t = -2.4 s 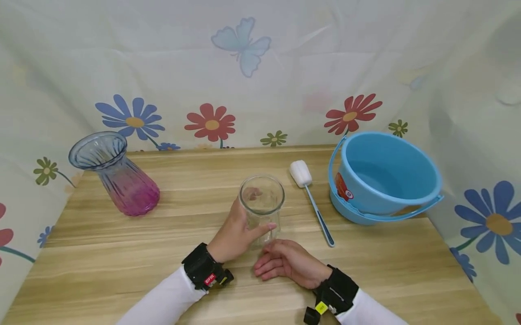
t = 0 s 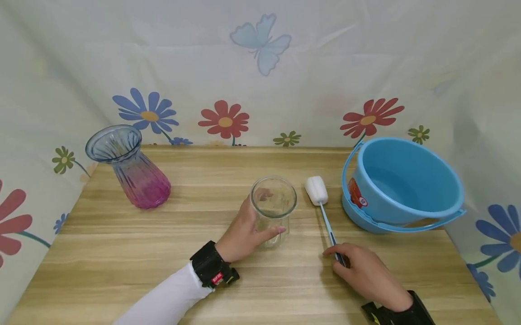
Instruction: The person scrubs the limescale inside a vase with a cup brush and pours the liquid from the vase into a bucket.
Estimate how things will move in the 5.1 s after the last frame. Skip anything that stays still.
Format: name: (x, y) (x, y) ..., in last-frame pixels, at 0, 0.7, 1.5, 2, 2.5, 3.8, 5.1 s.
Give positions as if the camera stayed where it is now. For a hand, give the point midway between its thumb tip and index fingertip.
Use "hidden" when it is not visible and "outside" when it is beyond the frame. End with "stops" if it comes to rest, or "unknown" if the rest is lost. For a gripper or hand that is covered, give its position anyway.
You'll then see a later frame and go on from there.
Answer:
cup brush with white sponge head and blue handle: (325, 217) (333, 221) (341, 213) (343, 209) (345, 208) (349, 205) (309, 207)
right hand: (329, 256) (337, 246) (361, 222) (369, 215) (392, 215) (464, 256) (374, 231)

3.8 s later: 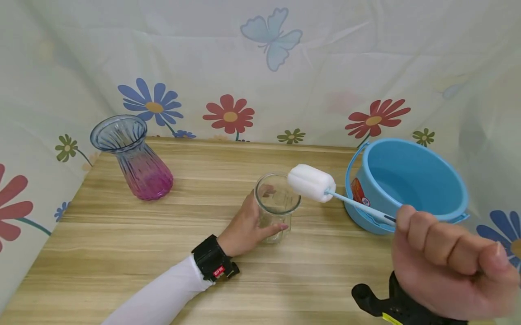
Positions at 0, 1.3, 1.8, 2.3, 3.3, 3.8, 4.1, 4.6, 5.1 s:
cup brush with white sponge head and blue handle: (357, 204) (317, 204) (315, 202) (307, 199) (286, 199) (283, 200) stops
right hand: (472, 259) (383, 230) (378, 221) (364, 204) (308, 184) (298, 186) (296, 186) (295, 187) (303, 187)

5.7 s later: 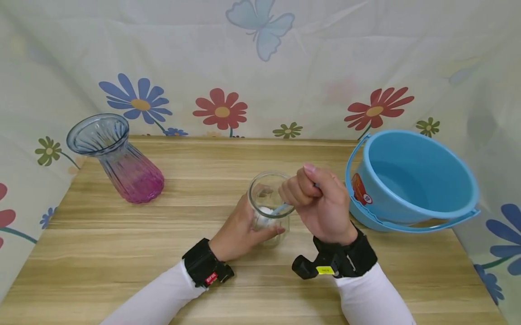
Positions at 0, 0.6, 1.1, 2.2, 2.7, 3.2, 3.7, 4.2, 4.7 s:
cup brush with white sponge head and blue handle: (280, 209) (271, 215) (268, 216) (278, 209) (281, 209) (280, 212) (280, 212) (280, 212) (284, 205)
right hand: (313, 181) (294, 188) (283, 195) (295, 182) (286, 181) (285, 181) (285, 184) (285, 187) (299, 188)

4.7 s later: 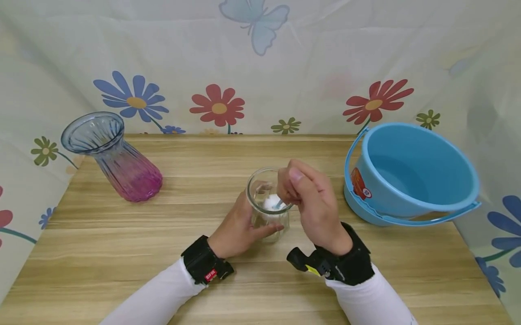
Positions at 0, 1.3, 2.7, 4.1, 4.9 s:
cup brush with white sponge head and blue handle: (280, 201) (273, 204) (276, 198) (267, 200) (279, 196)
right hand: (296, 184) (275, 187) (290, 183) (269, 190) (308, 174)

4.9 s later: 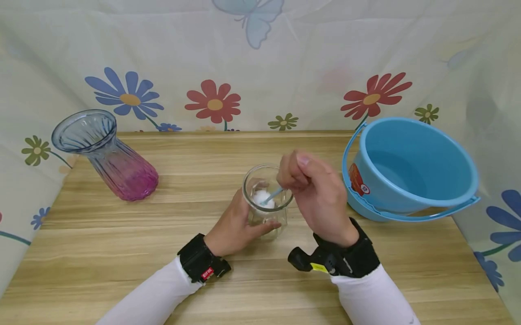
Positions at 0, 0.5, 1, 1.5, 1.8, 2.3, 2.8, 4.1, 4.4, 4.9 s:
cup brush with white sponge head and blue handle: (274, 194) (275, 194) (268, 198) (265, 204) (265, 205) (266, 203) (267, 198) (272, 205) (270, 204) (270, 199)
right hand: (303, 170) (305, 171) (284, 176) (272, 185) (272, 184) (271, 184) (278, 184) (276, 180) (279, 179) (290, 174)

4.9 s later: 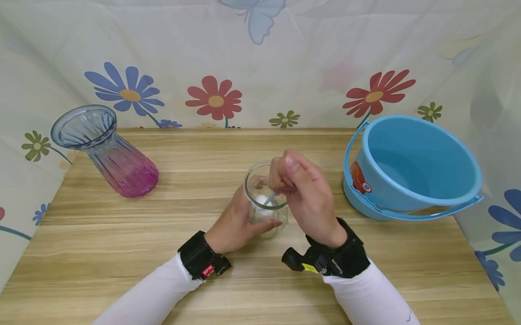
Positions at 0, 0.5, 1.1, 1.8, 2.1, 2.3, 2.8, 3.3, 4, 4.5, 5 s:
right hand: (292, 172) (288, 174) (281, 175) (287, 173) (294, 171) (300, 168) (292, 170) (279, 176) stops

